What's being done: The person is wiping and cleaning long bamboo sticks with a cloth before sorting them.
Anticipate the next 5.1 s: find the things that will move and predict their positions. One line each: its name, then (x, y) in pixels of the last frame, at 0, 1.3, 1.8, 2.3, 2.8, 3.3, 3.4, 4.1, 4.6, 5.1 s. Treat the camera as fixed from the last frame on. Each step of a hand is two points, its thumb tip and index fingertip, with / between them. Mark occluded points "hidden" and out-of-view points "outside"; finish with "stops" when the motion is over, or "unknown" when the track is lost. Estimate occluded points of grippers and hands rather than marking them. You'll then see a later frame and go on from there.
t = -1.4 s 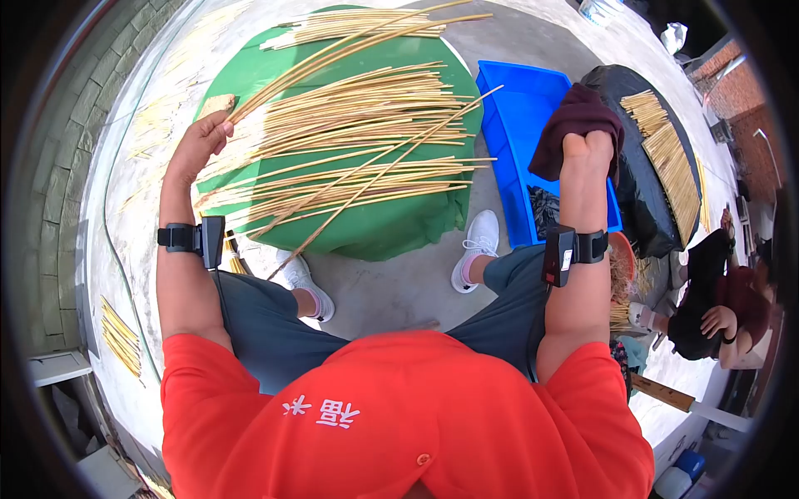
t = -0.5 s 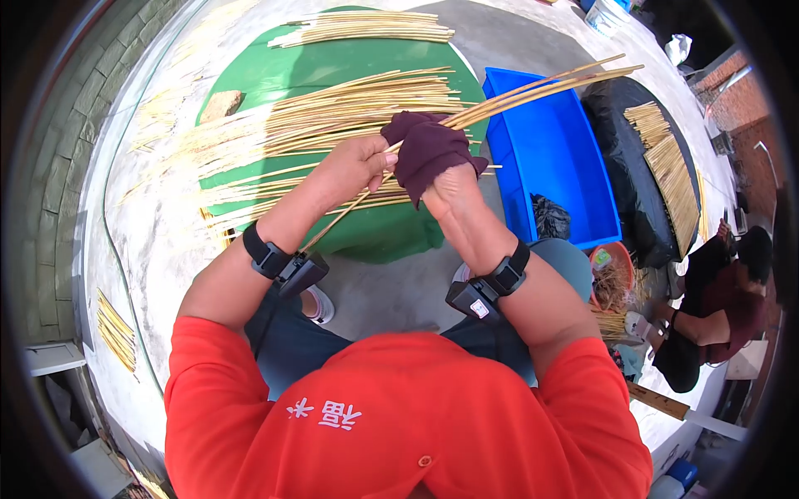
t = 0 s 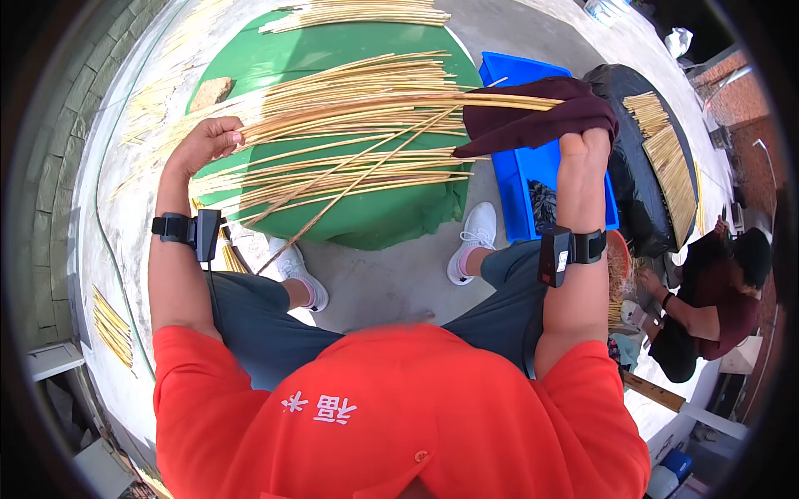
maroon cloth: (543, 115) (501, 133) (488, 137) (481, 142) (408, 171) (454, 116) (487, 110) (500, 130) (427, 128) (536, 110)
small bunch of long bamboo sticks: (343, 110) (356, 141) (361, 140) (356, 136) (389, 105) (379, 114) (353, 110) (309, 119) (353, 113) (333, 122)
long bamboo stick: (360, 180) (360, 180) (381, 143) (384, 129) (438, 118) (393, 109) (364, 110) hidden hidden hidden
left hand: (243, 132)/(239, 143) (346, 187)/(325, 164) (333, 179)/(326, 168) (325, 152)/(316, 150) (359, 142)/(356, 152) (300, 142)/(273, 160) (273, 143)/(249, 162) (232, 166)/(225, 180) (328, 132)/(307, 137) (251, 150)/(243, 148)
right hand: (580, 94)/(578, 87) (511, 94)/(507, 94) (506, 100)/(499, 97) (483, 104)/(477, 104) (401, 140)/(395, 140) (522, 73)/(515, 66) (550, 80)/(543, 72) (515, 93)/(519, 88) (424, 104)/(427, 98) (583, 100)/(577, 93)

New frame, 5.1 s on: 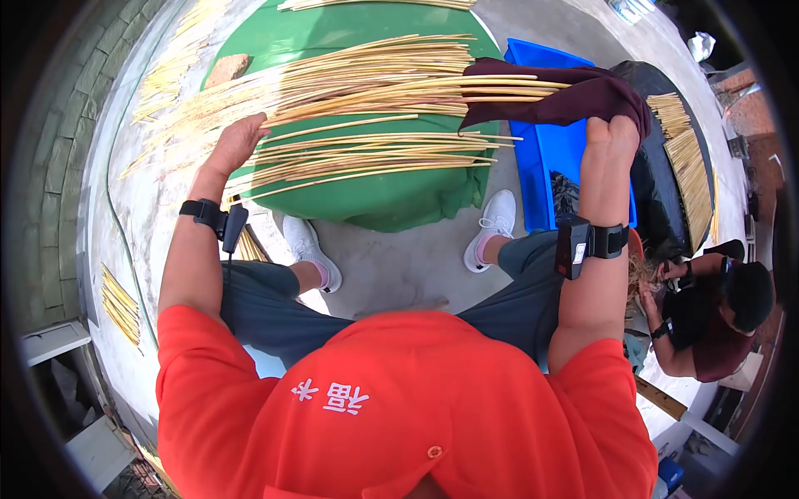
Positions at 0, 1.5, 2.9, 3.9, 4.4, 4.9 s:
maroon cloth: (568, 100) (437, 181) (450, 136) (411, 220) (394, 226) (400, 229)
long tasseled bamboo stick: hidden hidden (417, 120) (378, 127) (322, 124) (314, 103)
left hand: (268, 126)/(260, 123) (302, 153)/(299, 139) (395, 133)/(395, 125) (376, 132)/(369, 128) (281, 146)/(278, 138) (267, 115)/(260, 111)
right hand: (616, 95)/(610, 87) (433, 151)/(419, 139) (452, 98)/(451, 92) (411, 240)/(401, 236) (402, 230)/(397, 229) (399, 256)/(390, 254)

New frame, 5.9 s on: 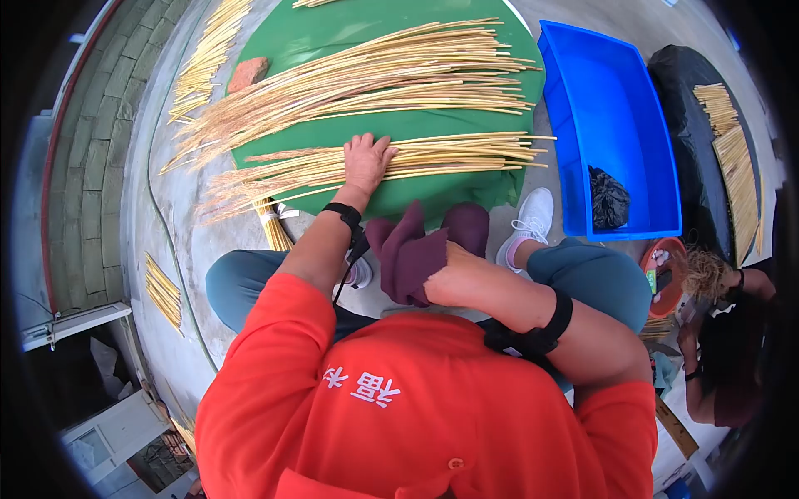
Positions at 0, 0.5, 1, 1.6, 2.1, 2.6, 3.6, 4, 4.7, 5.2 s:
maroon cloth: (415, 253) (409, 254) (412, 252) (411, 248) (412, 247) (412, 246) (423, 200) (476, 133) (487, 113) (679, 123)
small bunch of long bamboo sticks: hidden hidden hidden hidden (354, 97) (356, 85) (377, 35) (430, 110) (441, 106) (254, 61)
left hand: (395, 147)/(388, 136) (388, 135)/(377, 122) (365, 124)/(366, 105) (355, 119)/(352, 108) (351, 115)/(352, 110) (331, 95)/(335, 90) (359, 42)/(357, 34) (429, 120)/(430, 124) (398, 132)/(376, 132) (221, 108)/(222, 128)
right hand: (406, 271)/(395, 271) (396, 273)/(398, 276) (400, 272)/(398, 266) (404, 266)/(398, 263) (399, 261)/(392, 252) (401, 263)/(397, 252) (405, 182)/(402, 166) (479, 95)/(471, 82) (522, 53)/(519, 50) (702, 102)/(694, 95)

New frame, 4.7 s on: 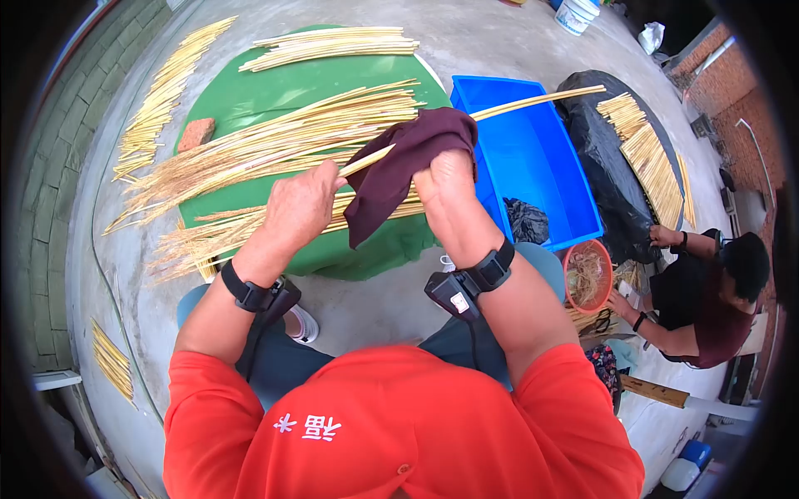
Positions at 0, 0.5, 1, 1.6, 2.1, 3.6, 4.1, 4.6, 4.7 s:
maroon cloth: (409, 157) (566, 134) (378, 199) (539, 143) (388, 180) (493, 155) (408, 210) (374, 288) (374, 287)
small bunch of long bamboo sticks: (375, 156) (220, 118) (362, 174) (314, 157) (324, 165) (302, 218) (292, 218) (308, 212) (308, 212)
left hand: (342, 179)/(325, 180) (191, 158)/(188, 178) (350, 186)/(336, 192) (241, 184)/(228, 188) (308, 168)/(288, 199) (256, 223)/(248, 222) (249, 230)/(246, 222) (253, 229)/(248, 207) (258, 217)/(251, 196)
right hand: (434, 109)/(432, 106) (584, 112)/(577, 108) (375, 166)/(370, 154) (540, 124)/(536, 116) (384, 146)/(377, 130) (548, 111)/(541, 105) (402, 196)/(383, 196) (357, 286)/(356, 282) (355, 278)/(355, 279)

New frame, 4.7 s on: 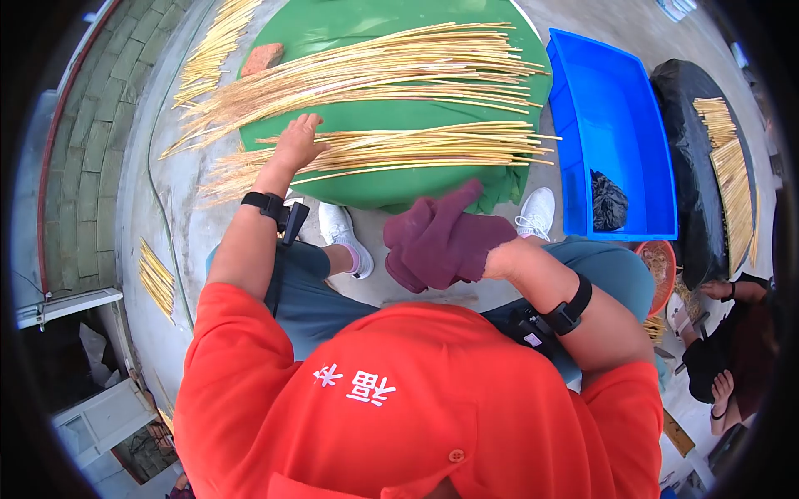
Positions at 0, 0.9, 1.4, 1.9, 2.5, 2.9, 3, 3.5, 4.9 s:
maroon cloth: (444, 241) (436, 241) (436, 240) (438, 240) (447, 213) (445, 216) (445, 218) (444, 222) (469, 127)
small bunch of long bamboo sticks: hidden hidden hidden (361, 88) (361, 88) (376, 96) (379, 94) (379, 76) (405, 108)
left hand: (324, 145)/(319, 122) (365, 146)/(372, 141) (367, 150)/(372, 133) (350, 118)/(347, 100) (363, 99)/(365, 89) (356, 103)/(361, 96) (353, 102)/(359, 96) (351, 87)/(349, 86) (415, 117)/(421, 91)
right hand: (425, 227)/(426, 228) (415, 247)/(411, 239) (414, 247)/(412, 245) (419, 250)/(421, 245) (428, 214)/(429, 202) (430, 213)/(425, 200) (428, 217)/(424, 205) (419, 232)/(428, 230) (457, 90)/(448, 89)

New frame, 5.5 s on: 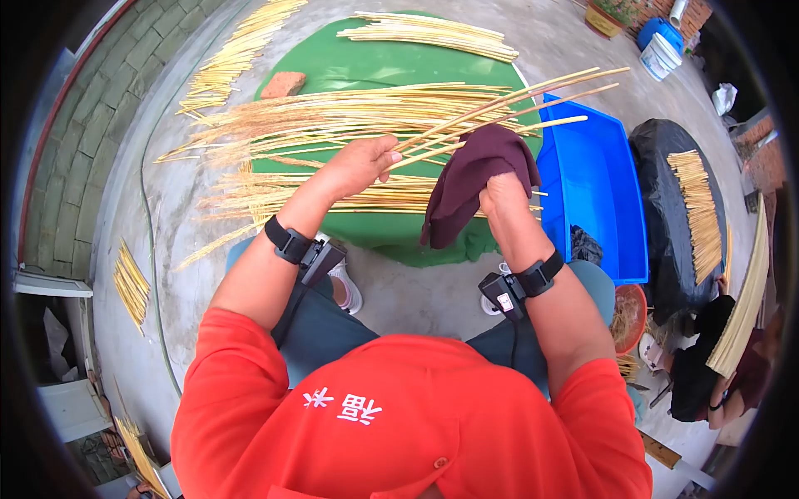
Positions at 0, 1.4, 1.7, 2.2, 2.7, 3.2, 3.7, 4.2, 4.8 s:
maroon cloth: (481, 172) (470, 178) (575, 163) (553, 157) (494, 176) (613, 169) (590, 177) (433, 287) (437, 280)
small bunch of long bamboo sticks: (409, 147) (460, 152) (454, 149) (431, 121) (468, 163) (413, 138) (379, 189) (394, 178) (394, 178)
left hand: (402, 151)/(388, 161) (430, 164)/(408, 168) (373, 167)/(351, 167) (406, 142)/(383, 138) (448, 176)/(429, 179) (336, 150)/(320, 145) (349, 182)/(340, 176) (363, 176)/(362, 168) (350, 170)/(359, 164)
right hand: (480, 133)/(476, 128) (468, 119)/(455, 107) (610, 113)/(592, 109) (554, 141)/(549, 134) (485, 149)/(481, 134) (605, 156)/(612, 149) (572, 149)/(580, 138) (419, 299)/(410, 296) (415, 299)/(408, 295)

